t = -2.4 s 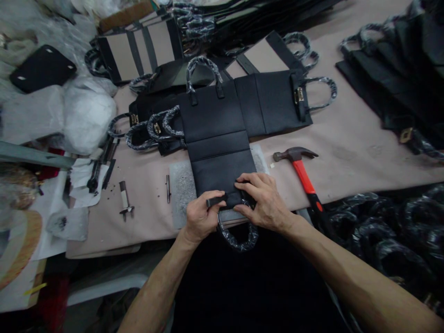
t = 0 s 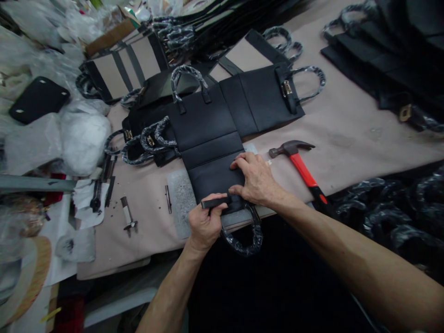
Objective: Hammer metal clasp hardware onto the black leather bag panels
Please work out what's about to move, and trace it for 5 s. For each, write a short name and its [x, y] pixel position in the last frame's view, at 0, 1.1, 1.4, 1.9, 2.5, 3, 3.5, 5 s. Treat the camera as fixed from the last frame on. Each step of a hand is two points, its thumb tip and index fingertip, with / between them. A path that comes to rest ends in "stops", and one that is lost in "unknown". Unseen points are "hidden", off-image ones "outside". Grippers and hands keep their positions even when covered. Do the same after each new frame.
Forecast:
flat dark metal punch: [215, 202] [218, 200] [215, 199] [217, 198] [200, 204] [211, 201] [215, 197] [219, 195]
left hand: [222, 203]/[225, 199] [225, 200]/[226, 196] [224, 199]/[224, 195] [226, 200]/[228, 196] [210, 202]/[208, 199] [220, 200]/[221, 197] [223, 198]/[224, 195] [228, 198]/[231, 195]
right hand: [231, 186]/[232, 168] [232, 186]/[232, 169] [232, 185]/[232, 169] [232, 186]/[232, 169] [231, 186]/[232, 170] [232, 186]/[232, 170] [232, 185]/[232, 170] [252, 182]/[249, 170]

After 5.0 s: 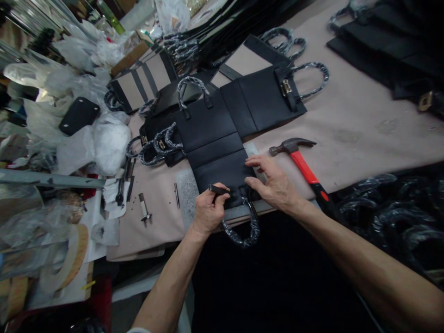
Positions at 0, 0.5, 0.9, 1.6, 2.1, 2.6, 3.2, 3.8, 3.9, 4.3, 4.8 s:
claw hammer with red and black handle: [302, 167] [302, 167] [303, 170] [264, 194] [288, 168] [291, 167] [304, 167] stops
flat dark metal punch: [218, 191] [224, 191] [226, 189] [226, 189] [227, 190] [226, 190] [223, 188] [198, 190] [181, 188] [159, 193] [159, 196]
left hand: [226, 193]/[229, 191] [228, 194]/[230, 192] [229, 194]/[231, 192] [229, 196]/[232, 194] [230, 196]/[233, 193] [230, 196]/[231, 192] [226, 193]/[229, 190] [206, 192]/[208, 189] [190, 189]/[191, 185] [161, 194]/[157, 196] [178, 191]/[179, 194]
right hand: [248, 178]/[245, 167] [312, 179]/[316, 169] [305, 196]/[310, 190] [288, 217]/[307, 226] [296, 221]/[317, 229] [297, 182]/[307, 196] [234, 191]/[232, 173] [239, 194]/[234, 174] stops

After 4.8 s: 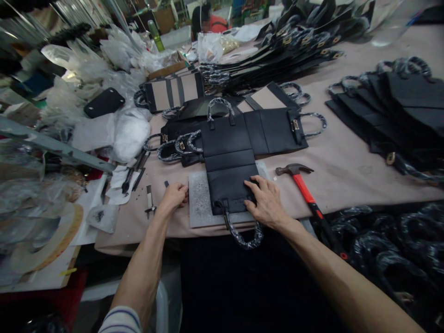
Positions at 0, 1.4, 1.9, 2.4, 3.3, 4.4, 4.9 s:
claw hammer with red and black handle: [303, 189] [303, 189] [303, 189] [303, 189] [307, 191] [330, 169] [300, 187]
thin round metal punch: [185, 191] [227, 189] [227, 189] [228, 191] [235, 196] stops
left hand: [188, 188]/[188, 192] [234, 188]/[230, 190] [232, 189]/[230, 190] [231, 192]/[232, 192] [236, 197]/[239, 198] stops
right hand: [247, 199]/[245, 183] [246, 200]/[245, 181] [246, 200]/[245, 181] [246, 200]/[245, 182] [303, 205]/[305, 203] [305, 200]/[308, 210] [301, 193]/[304, 205]

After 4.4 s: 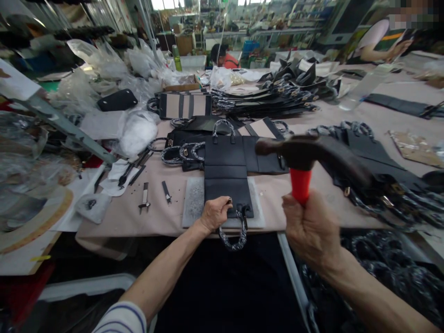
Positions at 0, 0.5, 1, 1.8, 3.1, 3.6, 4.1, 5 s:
black leather bag panel with wrapped handles: [226, 173] [226, 173] [226, 173] [226, 173] [338, 128] [368, 154] stops
claw hammer with red and black handle: [300, 185] [282, 204] stops
thin round metal punch: [228, 203] [229, 203] [226, 198] [183, 177] hidden hidden hidden hidden
black leather bag panel with gold clasp: [250, 155] [250, 155] [250, 155] [250, 155] [250, 155] [250, 155] [250, 155] [238, 152]
left hand: [229, 205]/[232, 206] [229, 205]/[232, 205] [227, 192]/[227, 197] [185, 181]/[182, 179] [410, 68]/[374, 82] unknown
right hand: [283, 203]/[285, 212] [282, 209]/[283, 219] [236, 210]/[236, 196] [251, 235]/[249, 240] outside unknown

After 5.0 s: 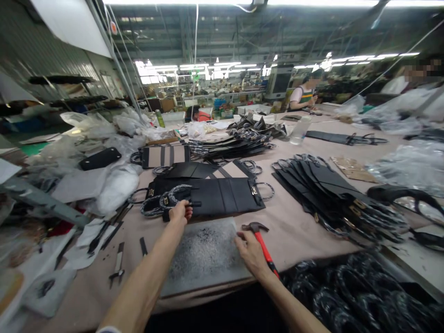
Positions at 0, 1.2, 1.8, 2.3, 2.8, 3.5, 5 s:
black leather bag panel with gold clasp: [214, 196] [230, 236] [208, 253] [218, 209] [201, 215] stops
left hand: [188, 203]/[188, 206] [186, 296]/[188, 300] [133, 273]/[127, 281] [172, 176]/[170, 171] [200, 252]/[200, 239] [202, 260]/[202, 244] [132, 261]/[124, 264]
right hand: [235, 239]/[235, 235] [243, 235]/[246, 226] [264, 227]/[259, 227] [229, 288]/[226, 282] [216, 289]/[215, 292] [218, 316]/outside [214, 260]/[214, 243]

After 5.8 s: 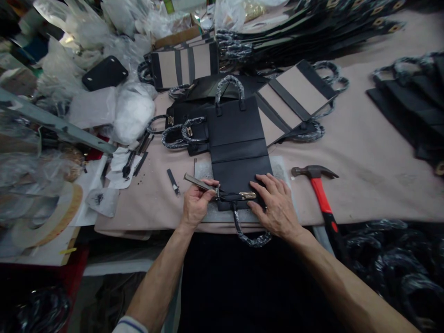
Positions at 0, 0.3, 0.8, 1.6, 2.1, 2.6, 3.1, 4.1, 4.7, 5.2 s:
claw hammer with red and black handle: [321, 195] [321, 195] [321, 195] [321, 195] [321, 195] [321, 195] [317, 194] hidden [293, 187] [333, 191]
two-pronged steel punch: [202, 184] [201, 190] [204, 190] [210, 190] [215, 193] [222, 195] [220, 195] [219, 196] [223, 198] [227, 198]
left hand: [215, 190]/[211, 185] [214, 194]/[210, 191] [216, 195]/[214, 191] [220, 195]/[219, 192] [221, 196]/[223, 193] [223, 197]/[226, 193] [223, 196]/[228, 190] [224, 198]/[229, 194] stops
right hand: [251, 201]/[250, 184] [252, 201]/[250, 183] [251, 201]/[250, 184] [251, 201]/[250, 183] [252, 201]/[250, 184] [306, 197]/[310, 183] [329, 201]/[335, 200] [335, 211]/[327, 200] [302, 216]/[316, 223] [327, 198]/[326, 195]

